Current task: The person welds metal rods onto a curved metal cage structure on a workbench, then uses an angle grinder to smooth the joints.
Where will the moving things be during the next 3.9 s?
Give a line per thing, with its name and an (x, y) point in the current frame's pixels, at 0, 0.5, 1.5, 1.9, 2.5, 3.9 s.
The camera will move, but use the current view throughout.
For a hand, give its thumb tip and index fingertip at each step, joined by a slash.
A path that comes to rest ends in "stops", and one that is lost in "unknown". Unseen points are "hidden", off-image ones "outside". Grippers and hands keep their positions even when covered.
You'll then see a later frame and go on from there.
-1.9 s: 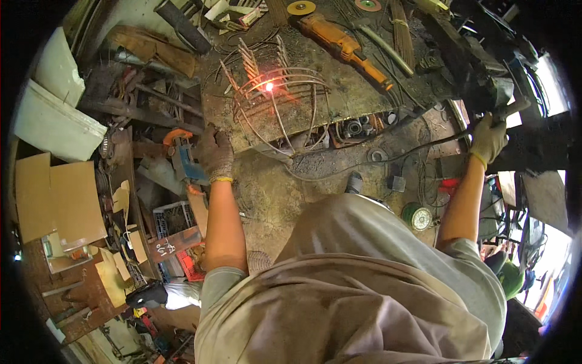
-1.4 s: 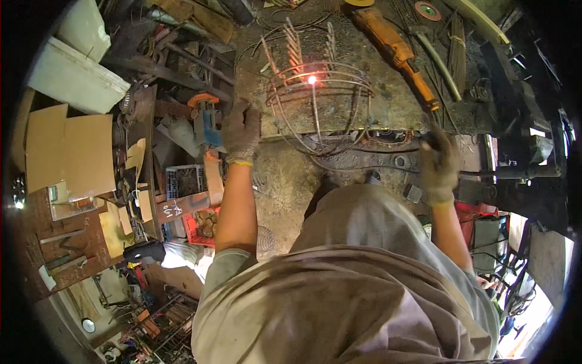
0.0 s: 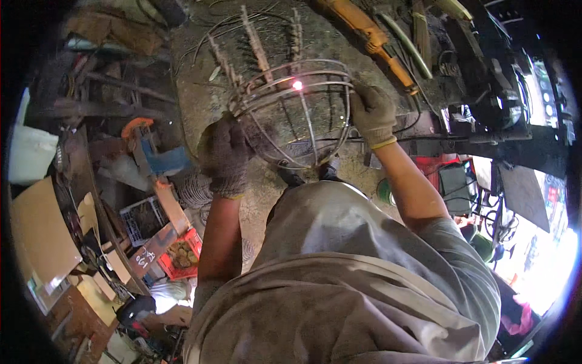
short metal rod: hidden hidden hidden hidden (423, 76) (332, 114)
left hand: (239, 124)/(231, 120) (232, 125)/(226, 120) (229, 126)/(218, 119) (222, 137)/(219, 139) (296, 175)/(285, 159) (348, 179)/(334, 155)
right hand: (354, 93)/(355, 82) (351, 95)/(352, 85) (361, 95)/(364, 81) (415, 87)/(420, 86) (414, 106)/(405, 106) (351, 104)/(346, 90)

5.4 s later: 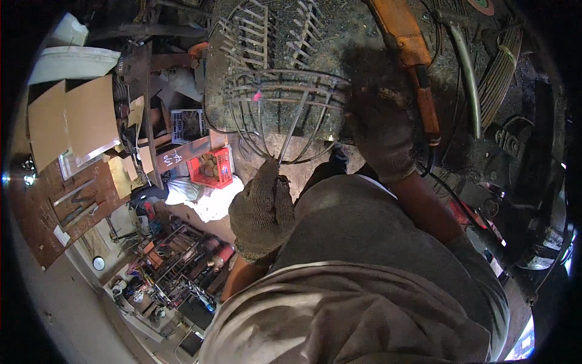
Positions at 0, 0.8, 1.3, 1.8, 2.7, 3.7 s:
welding electrode holder with cable: (510, 265) (510, 265) (510, 265) (510, 265) (531, 291) (426, 127)
short metal rod: (294, 126) (292, 125) (294, 122) (281, 126) (289, 138) (288, 124)
left hand: (277, 183)/(270, 161) (280, 182)/(270, 156) (279, 176)/(271, 154) (270, 172)/(259, 149) (286, 167)/(277, 146) (277, 177)/(269, 158)
right hand: (354, 115)/(356, 96) (421, 124)/(438, 96) (430, 116)/(446, 95) (466, 225)/(487, 228) (511, 263)/(525, 255) (422, 185)/(435, 144)

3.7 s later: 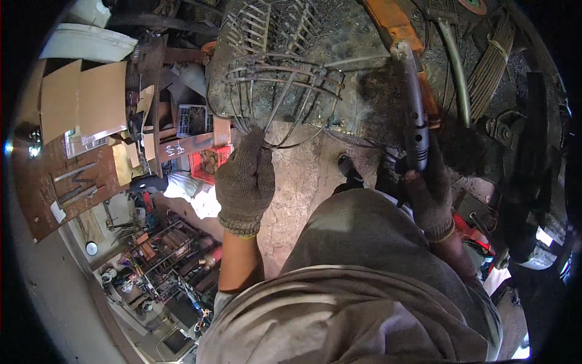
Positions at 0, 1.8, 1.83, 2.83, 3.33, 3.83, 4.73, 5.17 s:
welding electrode holder with cable: (415, 111) (358, 64) (358, 64) (410, 97) (406, 112) (399, 114) (391, 110) (389, 111)
right hand: (412, 170)/(426, 131) (334, 117)/(338, 102) (333, 118)/(338, 102) (397, 155)/(396, 139) (401, 163)/(399, 152) (398, 166)/(395, 153) (393, 165)/(392, 151) (389, 169)/(391, 149)

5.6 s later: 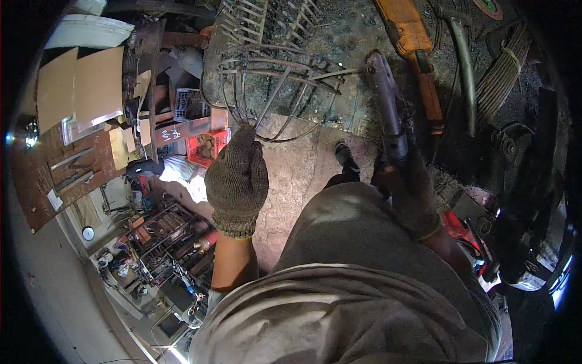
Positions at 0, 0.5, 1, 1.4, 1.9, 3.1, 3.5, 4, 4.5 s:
welding electrode holder with cable: (388, 109) (389, 109) (392, 110) (392, 110) (405, 106) (393, 109) (391, 110) stops

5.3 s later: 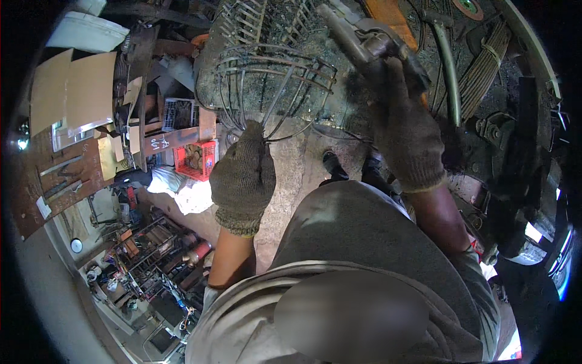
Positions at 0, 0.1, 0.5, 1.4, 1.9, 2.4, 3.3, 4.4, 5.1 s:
welding electrode holder with cable: (356, 50) (353, 54) (357, 57) (352, 55) (369, 72) (386, 91) (386, 103) (387, 104) (403, 104)
right hand: (378, 101)/(394, 60) (371, 93)/(383, 54) (375, 105)/(387, 64) (371, 103)/(379, 62) (383, 104)/(385, 68) (398, 149)/(417, 102) (389, 160)/(403, 125) (388, 159)/(402, 123) (395, 159)/(403, 131)

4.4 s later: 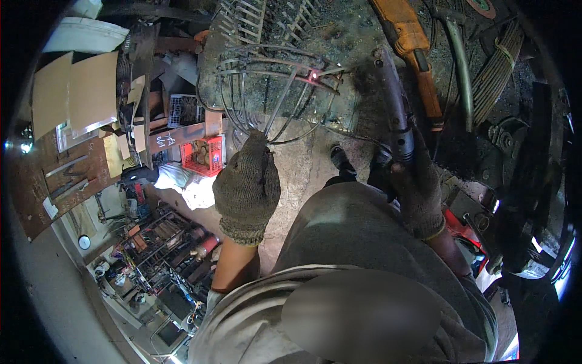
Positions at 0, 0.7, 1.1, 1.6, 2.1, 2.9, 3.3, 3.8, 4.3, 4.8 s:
welding electrode holder with cable: (396, 106) (413, 107) (394, 110) (389, 107) (388, 108) (397, 103) (388, 106) (383, 108) (389, 107) (394, 106)
right hand: (396, 166)/(411, 126) (403, 165)/(412, 135) (396, 164)/(403, 130) (393, 165)/(402, 131) (391, 163)/(397, 132) (390, 167)/(411, 125) (391, 162)/(407, 125) (387, 161)/(405, 121) (384, 166)/(394, 128) (392, 161)/(406, 126)

